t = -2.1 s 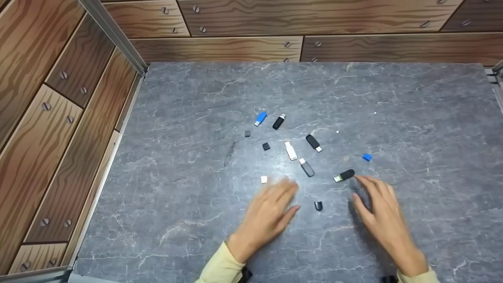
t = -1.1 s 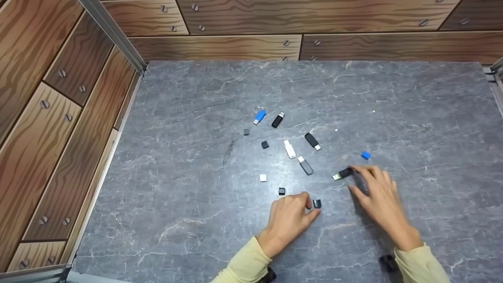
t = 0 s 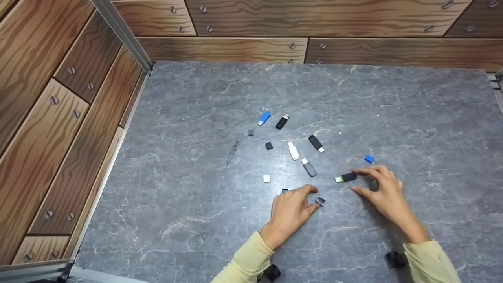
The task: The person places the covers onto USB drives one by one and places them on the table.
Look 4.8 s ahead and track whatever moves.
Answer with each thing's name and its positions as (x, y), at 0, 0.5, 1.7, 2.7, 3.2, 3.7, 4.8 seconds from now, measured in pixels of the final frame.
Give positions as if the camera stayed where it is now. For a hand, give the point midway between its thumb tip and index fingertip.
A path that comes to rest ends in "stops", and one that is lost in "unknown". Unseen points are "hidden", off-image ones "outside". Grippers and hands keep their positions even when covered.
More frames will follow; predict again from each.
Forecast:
black USB drive with green band: (347, 178) (346, 180) (338, 191) (330, 196) (325, 200) (323, 202) (319, 204)
rounded black USB cap: (320, 201) (319, 200) (317, 196) (312, 195) (313, 197) (313, 200) (309, 203)
right hand: (357, 182) (356, 183) (349, 196) (340, 200) (336, 204) (332, 206) (329, 208)

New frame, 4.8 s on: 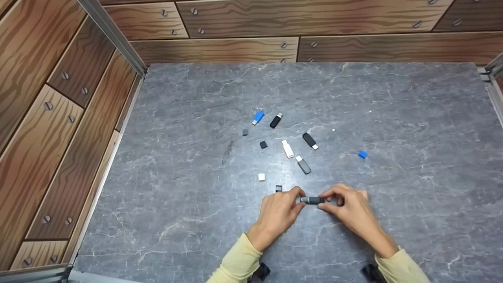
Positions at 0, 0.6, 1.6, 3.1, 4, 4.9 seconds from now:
left hand: (310, 202) (302, 196) (258, 162) (252, 139) (255, 141) (255, 142)
right hand: (324, 204) (322, 202) (316, 178) (313, 173) stops

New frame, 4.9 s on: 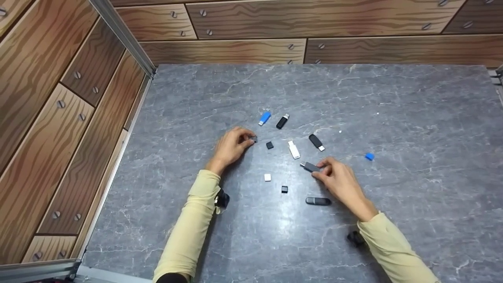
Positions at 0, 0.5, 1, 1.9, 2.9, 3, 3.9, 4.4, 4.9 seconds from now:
gray USB drive: (311, 167) (310, 168) (308, 170) (308, 172) (309, 175) (309, 175) (312, 177) (316, 185) (319, 189)
gray USB cap: (254, 139) (261, 144) (282, 160) (294, 171) (298, 174) (298, 174) (302, 176) (307, 184) (310, 187)
left hand: (262, 142) (269, 148) (289, 165) (299, 176) (305, 178) (305, 178) (308, 180) (313, 187) (315, 191)
right hand: (321, 173) (320, 173) (318, 175) (319, 178) (320, 180) (320, 180) (322, 182) (327, 189) (329, 192)

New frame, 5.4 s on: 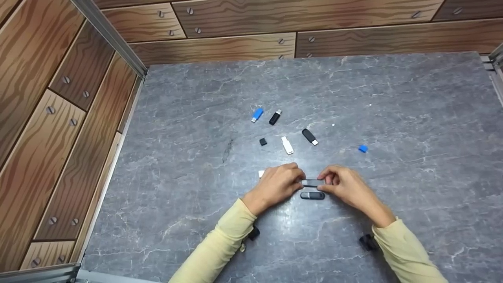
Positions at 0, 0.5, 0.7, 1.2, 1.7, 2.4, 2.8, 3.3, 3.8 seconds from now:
left hand: (309, 185) (291, 173) (283, 173) (272, 175) (265, 171) (265, 159) (267, 151) (268, 139) (273, 133)
right hand: (323, 186) (323, 186) (323, 187) (323, 187) (319, 181) (297, 187) (290, 187) (287, 187) (285, 187)

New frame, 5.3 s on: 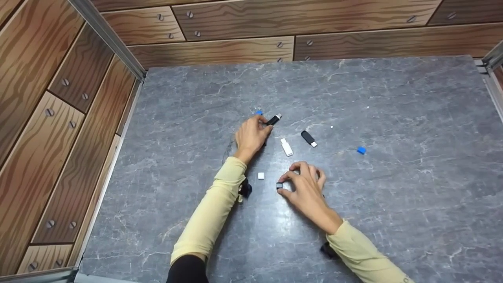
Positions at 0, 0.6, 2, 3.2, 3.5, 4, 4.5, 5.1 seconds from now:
glossy black USB drive: (273, 120) (265, 125) (273, 165) (283, 171) (287, 172) (292, 172) (303, 171) (309, 173)
glossy black USB cap: (279, 186) (283, 181) (294, 172) (295, 172) (298, 173) (302, 171) (313, 171) (319, 173)
left hand: (276, 129) (268, 132) (274, 169) (283, 176) (287, 177) (292, 176) (302, 176) (308, 177)
right hand: (286, 189) (289, 185) (299, 176) (300, 177) (302, 178) (307, 176) (319, 175) (324, 174)

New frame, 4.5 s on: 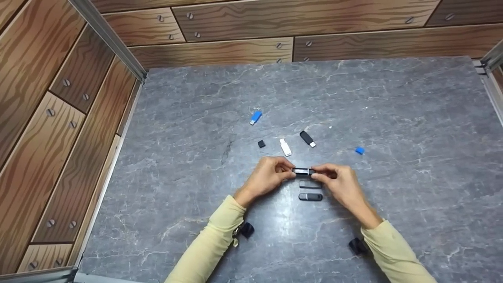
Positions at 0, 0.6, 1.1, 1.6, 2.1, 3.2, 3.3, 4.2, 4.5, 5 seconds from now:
left hand: (301, 176) (307, 177) (307, 178) (305, 176) (277, 158) (267, 150) stops
right hand: (317, 175) (323, 174) (323, 177) (323, 176) (325, 170) (321, 145) (321, 144) (312, 139) stops

